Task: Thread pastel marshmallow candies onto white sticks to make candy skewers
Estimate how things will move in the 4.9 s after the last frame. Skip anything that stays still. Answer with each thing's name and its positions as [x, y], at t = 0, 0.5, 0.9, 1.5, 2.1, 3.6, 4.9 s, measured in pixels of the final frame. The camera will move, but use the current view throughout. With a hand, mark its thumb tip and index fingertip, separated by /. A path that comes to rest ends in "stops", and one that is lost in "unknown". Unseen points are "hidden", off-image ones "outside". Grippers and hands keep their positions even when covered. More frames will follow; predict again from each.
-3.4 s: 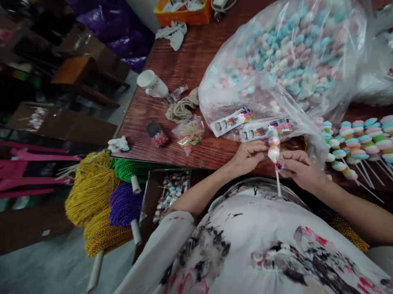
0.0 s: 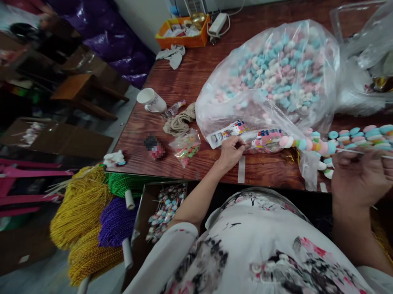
pastel marshmallow skewer: [309, 145] [294, 149] [284, 160] [281, 163] [280, 167] [274, 165] [266, 184]
clear printed candy wrapper: [261, 143] [261, 148] [264, 154] [272, 162] [277, 168] [274, 168] [265, 185]
left hand: [246, 145]/[244, 147] [252, 151]/[251, 153] [261, 157]/[259, 159] [285, 177]/[274, 164] [296, 181]/[283, 171] [274, 157]/[276, 156] [268, 186]/[267, 191]
right hand: [360, 149]/[362, 159] [345, 149]/[345, 153] [330, 162]/[327, 161] [309, 160]/[304, 159] [295, 159]/[295, 166] [282, 163]/[282, 166] [272, 182]/[273, 190]

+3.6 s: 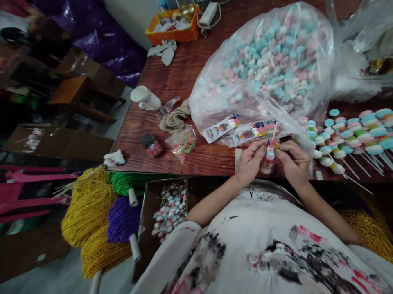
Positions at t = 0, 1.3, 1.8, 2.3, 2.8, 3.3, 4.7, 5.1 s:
pastel marshmallow skewer: [269, 155] [263, 175] [252, 184] [246, 162] [246, 169] [255, 174] [262, 172] [260, 171]
clear printed candy wrapper: [268, 158] [261, 176] [250, 186] [245, 163] [245, 171] [254, 176] [260, 174] [259, 173]
gold twist tie: hidden hidden hidden hidden [280, 152] [278, 158] [267, 157] [261, 154]
left hand: [268, 147]/[271, 146] [264, 177]/[263, 182] [266, 182]/[261, 188] [253, 161]/[254, 166] [251, 156]/[251, 158] [265, 162]/[266, 163] [271, 161]/[269, 166] [269, 162]/[267, 165]
right hand: [277, 153]/[276, 156] [268, 173]/[270, 181] [270, 177]/[267, 179] [279, 150]/[281, 150] [288, 155]/[281, 155] [283, 163]/[277, 160] [274, 163]/[265, 159] [273, 165]/[278, 152]

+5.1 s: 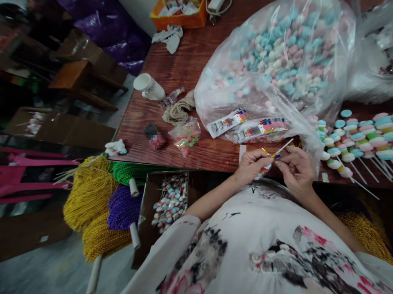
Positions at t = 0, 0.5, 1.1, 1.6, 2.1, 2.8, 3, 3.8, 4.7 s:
pastel marshmallow skewer: [264, 169] [265, 172] [252, 187] [258, 180] [262, 131] [257, 174] [255, 161] hidden hidden
clear printed candy wrapper: [263, 171] [264, 173] [249, 186] [255, 178] [261, 128] [256, 179] [255, 162] hidden hidden
gold twist tie: [266, 152] [273, 160] [271, 195] [276, 188] [268, 152] [263, 153] [261, 153] hidden hidden
left hand: [274, 160]/[271, 163] [278, 171]/[271, 174] [269, 200]/[268, 196] [259, 180]/[257, 176] [274, 158]/[272, 160] [265, 171]/[270, 159] [262, 170]/[262, 165] [261, 140]/[262, 137] [251, 133]/[255, 132]
right hand: [278, 164]/[284, 151] [280, 169]/[279, 174] [276, 193]/[270, 194] [282, 193]/[275, 196] [270, 152]/[274, 161] [268, 161]/[263, 163] [262, 157]/[263, 160] [269, 166]/[264, 168] [344, 164]/[342, 166]

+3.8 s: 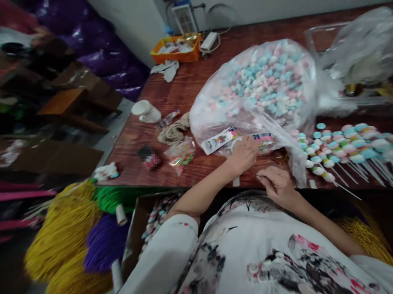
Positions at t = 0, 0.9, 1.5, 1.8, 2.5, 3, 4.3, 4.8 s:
pastel marshmallow skewer: hidden hidden hidden hidden [351, 150] [287, 151] [278, 171] [272, 170]
clear printed candy wrapper: [259, 141] [259, 139] [259, 139] [255, 139] [253, 140] [255, 145] [260, 174] [260, 173]
left hand: [253, 153]/[254, 151] [244, 147]/[248, 147] [244, 146]/[244, 149] [243, 148]/[243, 149] [240, 146]/[241, 148] [250, 153]/[250, 155] [267, 192]/[270, 171] [264, 179]/[271, 158]
right hand: [262, 178]/[258, 180] [329, 170]/[329, 173] [335, 167]/[332, 168] [330, 168]/[326, 170] [375, 169]/[366, 163] [316, 161]/[311, 159] [304, 173]/[300, 172] [293, 170]/[289, 170]

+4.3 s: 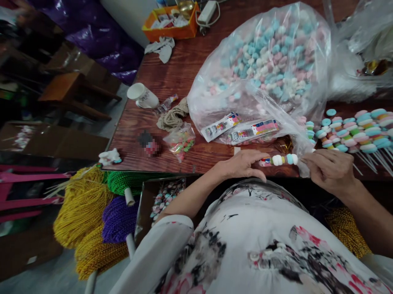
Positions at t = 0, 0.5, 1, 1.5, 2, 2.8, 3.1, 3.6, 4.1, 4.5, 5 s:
pastel marshmallow skewer: [279, 160] [273, 158] [271, 168] [273, 158] [269, 170] [259, 137] [255, 134] [251, 135] [245, 137] [248, 134] [249, 135]
clear printed candy wrapper: [260, 163] [260, 162] [260, 169] [249, 160] [261, 171] [236, 113] [231, 114] [229, 116] [224, 117] [233, 122] [235, 123]
left hand: [267, 180]/[272, 160] [265, 168]/[273, 147] [265, 171]/[280, 144] [247, 165]/[255, 160] [266, 182]/[265, 174] [243, 104]/[256, 106] [235, 94]/[241, 118] [238, 112]/[238, 124] [232, 104]/[239, 119] [225, 108]/[240, 125] [236, 109]/[242, 121]
right hand: [307, 162]/[303, 161] [296, 158]/[292, 159] [294, 164]/[292, 170] [301, 157]/[296, 158] [294, 169]/[288, 172] [277, 154]/[274, 153] [279, 151]/[274, 145] [265, 155]/[268, 161] [263, 159]/[257, 154] [264, 150]/[264, 157] [271, 151]/[266, 148]

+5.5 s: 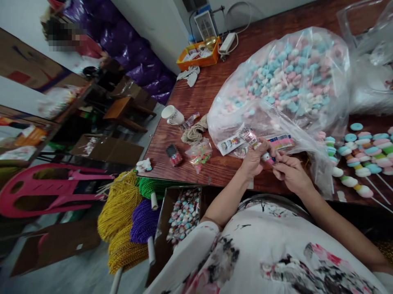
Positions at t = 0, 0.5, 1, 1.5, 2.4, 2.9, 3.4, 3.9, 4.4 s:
pastel marshmallow skewer: [260, 147] [257, 143] [270, 151] [271, 172] [259, 184] [267, 188] [257, 198] [263, 187] [254, 181]
clear printed candy wrapper: [254, 140] [252, 135] [268, 151] [270, 175] [258, 186] [265, 189] [254, 199] [262, 188] [253, 184]
left hand: [268, 142]/[267, 151] [271, 138]/[267, 152] [275, 170]/[275, 161] [275, 161]/[273, 165] [272, 176]/[271, 181] [274, 188]/[266, 194] [273, 192]/[269, 197] [267, 188]/[267, 188] [262, 172]/[263, 173]
right hand: [270, 163]/[273, 167] [269, 166]/[274, 177] [294, 162]/[289, 163] [294, 156]/[290, 147] [278, 172]/[275, 165] [281, 182]/[280, 188] [285, 197]/[271, 195] [284, 180]/[283, 184] [297, 165]/[295, 168]

